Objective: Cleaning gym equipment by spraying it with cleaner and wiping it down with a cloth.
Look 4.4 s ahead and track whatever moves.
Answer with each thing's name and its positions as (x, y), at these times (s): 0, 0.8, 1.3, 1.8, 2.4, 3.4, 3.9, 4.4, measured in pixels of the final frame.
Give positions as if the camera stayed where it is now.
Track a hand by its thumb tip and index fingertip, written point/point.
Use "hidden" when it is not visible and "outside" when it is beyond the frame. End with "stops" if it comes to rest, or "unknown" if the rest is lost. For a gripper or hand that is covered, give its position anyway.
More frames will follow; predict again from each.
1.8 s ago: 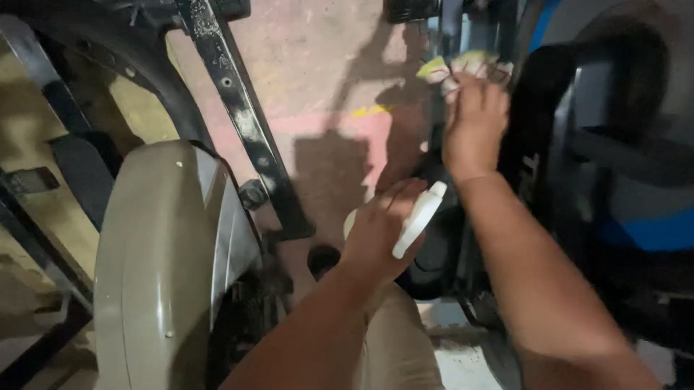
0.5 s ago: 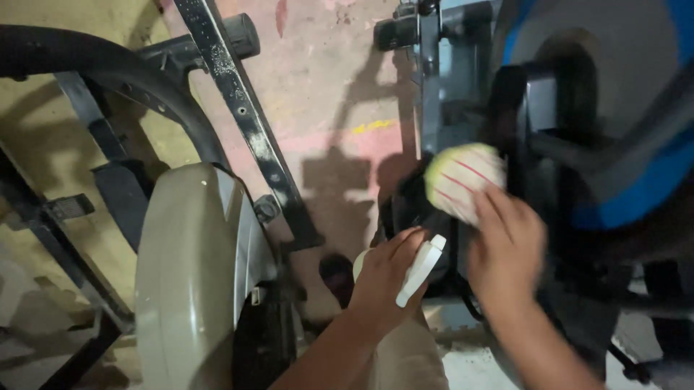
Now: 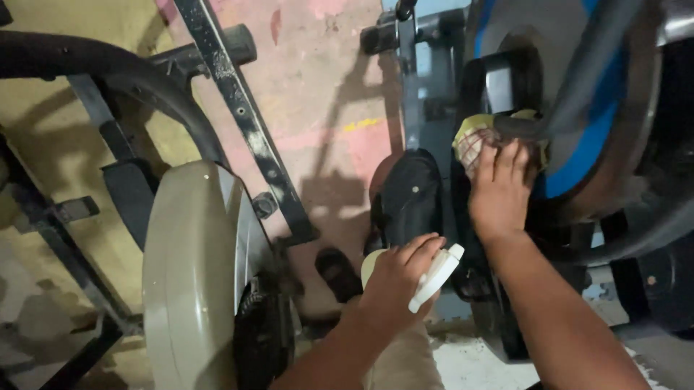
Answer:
spray bottle with white trigger: (418, 277) (430, 314) (439, 313) (459, 286) (432, 280) (473, 237) (481, 293) (547, 377)
red-checked cloth with yellow trim and dark back: (494, 143) (560, 166) (630, 92) (607, 41) (557, 233) (642, 10) outside outside
left hand: (432, 292)/(441, 240) (446, 325)/(455, 272) (457, 329)/(466, 271) (477, 297)/(488, 239) (449, 299)/(455, 236) (501, 247)/(507, 181) (497, 316)/(529, 235) (573, 386)/(629, 327)
right hand: (479, 175)/(490, 144) (540, 210)/(545, 164) (594, 169)/(600, 96) (589, 135)/(587, 79) (530, 271)/(532, 269) (598, 113)/(591, 58) outside outside

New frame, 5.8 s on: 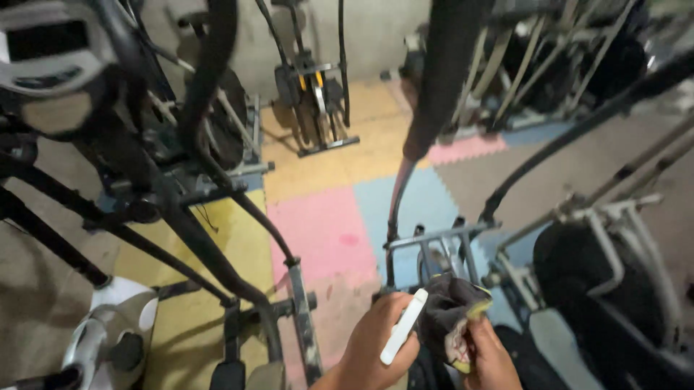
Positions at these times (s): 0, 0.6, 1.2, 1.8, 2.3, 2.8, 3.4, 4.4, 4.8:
spray bottle with white trigger: (401, 330) (329, 347) (385, 227) (369, 229) (362, 234) (340, 217) (339, 222) (200, 375) outside
red-checked cloth with yellow trim and dark back: (453, 316) (452, 288) (502, 233) outside (417, 101) outside (407, 163) (275, 317) (224, 335)
left hand: (411, 334)/(415, 300) (348, 323)/(348, 261) (396, 223)/(390, 170) (378, 201)/(370, 148) (368, 204)/(368, 158) (349, 192)/(342, 148) (347, 208)/(338, 174) (207, 362)/(184, 338) (194, 385)/(165, 366)
right hand: (469, 313)/(450, 293) (491, 272)/(457, 251) (553, 211)/(502, 196) (404, 47)/outside (400, 109)/(451, 66) outside (403, 160)/(452, 150) (274, 285)/(267, 294) (217, 318)/(209, 323)

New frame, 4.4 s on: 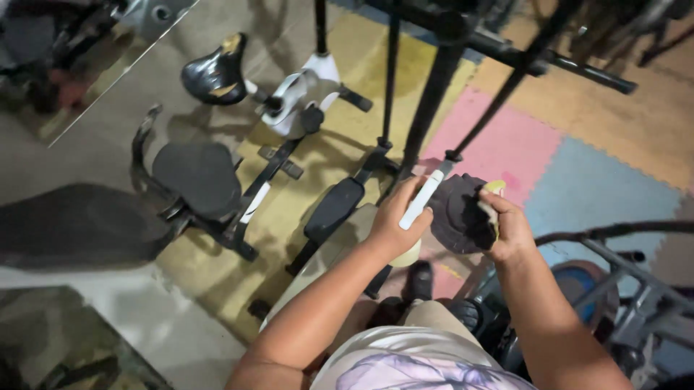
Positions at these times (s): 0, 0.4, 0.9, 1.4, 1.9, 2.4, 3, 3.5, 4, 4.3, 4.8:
spray bottle with white trigger: (415, 214) (394, 214) (366, 247) (334, 323) (318, 370) (315, 366) (298, 331) (268, 308) (271, 315) stops
red-checked cloth with yellow trim and dark back: (466, 213) (426, 192) (394, 212) (367, 242) (363, 297) (378, 302) (379, 286) (314, 294) (339, 252) (304, 279) (317, 279)
left hand: (427, 211)/(423, 178) (401, 214)/(394, 183) (372, 246)/(352, 222) (342, 318)/(323, 302) (315, 356)/(310, 349) (315, 352)/(306, 345) (300, 321)/(288, 309) (269, 300)/(248, 300) (273, 306)/(255, 303) stops
right hand: (489, 189)/(477, 192) (433, 176)/(421, 173) (393, 195)/(384, 197) (364, 230)/(356, 230) (362, 285)/(354, 282) (379, 293)/(374, 290) (377, 284)/(377, 282) (307, 326)/(301, 302) (328, 260)/(332, 246) (305, 300)/(293, 292) (312, 298)/(311, 279)

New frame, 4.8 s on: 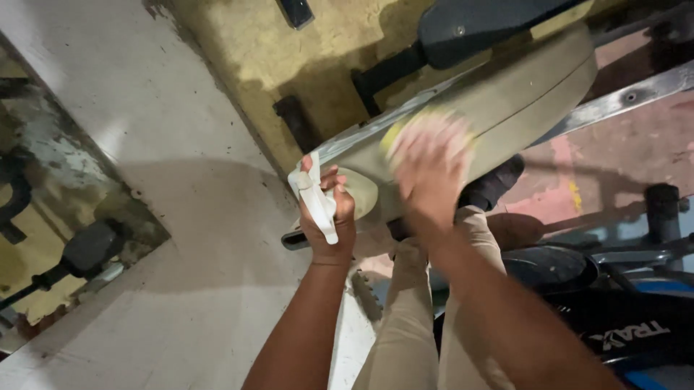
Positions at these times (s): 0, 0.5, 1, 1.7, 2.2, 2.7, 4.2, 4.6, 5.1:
spray bottle with white trigger: (331, 199) (333, 200) (350, 287) (317, 309) (314, 311) (302, 313) (357, 256) (416, 195) (482, 159)
red-checked cloth with yellow trim and dark back: (428, 146) (526, 100) (431, 131) (292, 194) (396, 202) (305, 214) (410, 153) (493, 139) (502, 124)
left hand: (340, 188)/(307, 159) (340, 190)/(311, 160) (363, 301)/(355, 267) (334, 311)/(315, 285) (331, 311)/(310, 288) (323, 311)/(297, 290) (381, 261)/(354, 235) (435, 204)/(421, 168) (495, 157)/(500, 124)
right hand: (402, 174)/(417, 138) (500, 108)/(516, 88) (420, 160)/(409, 133) (311, 213)/(298, 205) (416, 235)/(379, 234) (318, 242)/(298, 225) (397, 182)/(396, 155) (479, 160)/(470, 137) (481, 165)/(474, 139)

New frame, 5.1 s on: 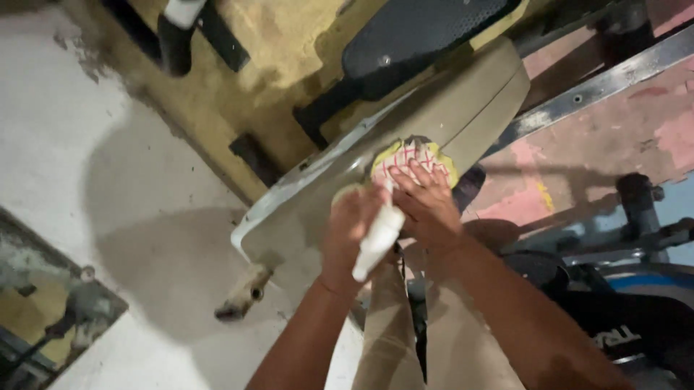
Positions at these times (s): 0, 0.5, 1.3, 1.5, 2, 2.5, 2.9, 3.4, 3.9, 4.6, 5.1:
spray bottle with white trigger: (371, 225) (416, 213) (399, 213) (397, 217) (405, 213) (412, 213) (312, 268) (252, 275) (244, 284) (325, 283) (252, 274)
red-checked cloth with yellow trim and dark back: (413, 168) (508, 72) (511, 50) (481, 62) (511, 78) (468, 149) (448, 144) (328, 233) (453, 134) (487, 254) (353, 205)
left hand: (387, 219)/(382, 192) (425, 200)/(437, 183) (409, 216)/(406, 209) (407, 214)/(404, 210) (415, 208)/(416, 206) (417, 207)/(423, 185) (324, 252)/(308, 224) (261, 265)/(233, 235) (264, 279)/(231, 238) (316, 297)/(319, 267) (267, 267)/(247, 238)
right hand: (398, 210)/(388, 185) (495, 85)/(504, 62) (509, 66)/(508, 57) (458, 80)/(460, 63) (516, 97)/(515, 79) (467, 147)/(488, 125) (437, 164)/(441, 134) (319, 258)/(309, 233) (456, 146)/(453, 129) (494, 252)/(493, 240) (348, 226)/(342, 201)

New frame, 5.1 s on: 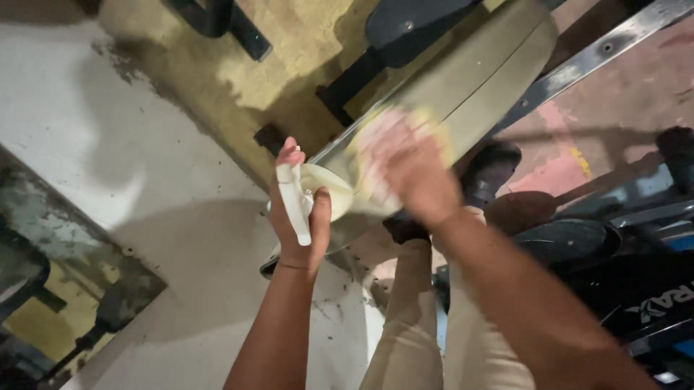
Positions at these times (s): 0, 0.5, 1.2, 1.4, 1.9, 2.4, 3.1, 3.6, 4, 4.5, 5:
spray bottle with white trigger: (309, 198) (315, 215) (313, 214) (313, 214) (317, 209) (319, 201) (468, 122) (479, 105) (491, 84) (389, 117) (273, 144)
red-checked cloth with yellow trim and dark back: (397, 146) (372, 132) (413, 158) (397, 177) (385, 121) (496, 51) (517, 39) (549, 16) (474, 35) (491, 23) (345, 134)
left hand: (322, 193)/(304, 157) (320, 200)/(300, 169) (317, 197)/(298, 166) (319, 201)/(298, 167) (323, 196)/(300, 161) (325, 191)/(302, 157) (476, 105)/(485, 83) (484, 94)/(493, 76) (499, 80)/(510, 44) (414, 111)/(403, 83) (305, 136)/(270, 120)
right hand: (393, 169)/(385, 145) (357, 162)/(350, 151) (398, 172)/(412, 143) (393, 196)/(386, 166) (366, 150)/(363, 125) (474, 76)/(485, 46) (501, 71)/(499, 40) (535, 22)/(542, 8) (462, 74)/(452, 48) (479, 50)/(479, 42) (354, 134)/(339, 139)

